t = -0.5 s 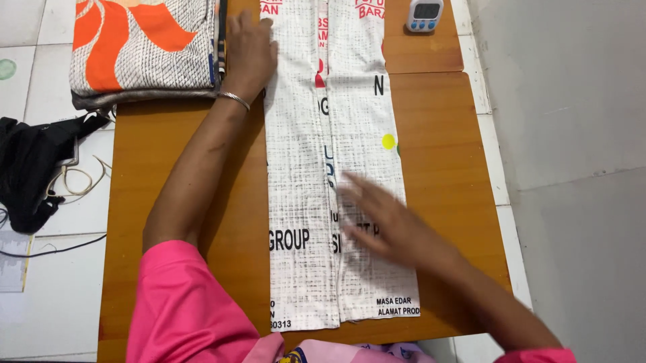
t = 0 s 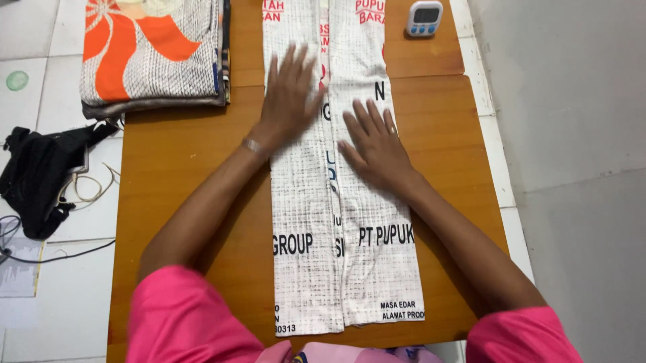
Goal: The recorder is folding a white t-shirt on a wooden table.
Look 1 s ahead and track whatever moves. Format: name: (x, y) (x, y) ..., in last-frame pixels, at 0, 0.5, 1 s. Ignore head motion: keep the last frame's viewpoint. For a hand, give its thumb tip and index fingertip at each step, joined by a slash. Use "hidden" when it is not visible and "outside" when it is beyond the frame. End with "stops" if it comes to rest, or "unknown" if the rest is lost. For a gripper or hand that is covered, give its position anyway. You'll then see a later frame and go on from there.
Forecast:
left hand: (327, 97)/(313, 64) (294, 341)/(307, 282) outside/(287, 354)
right hand: (342, 148)/(350, 113) (380, 286)/(377, 239) (419, 349)/(404, 337)

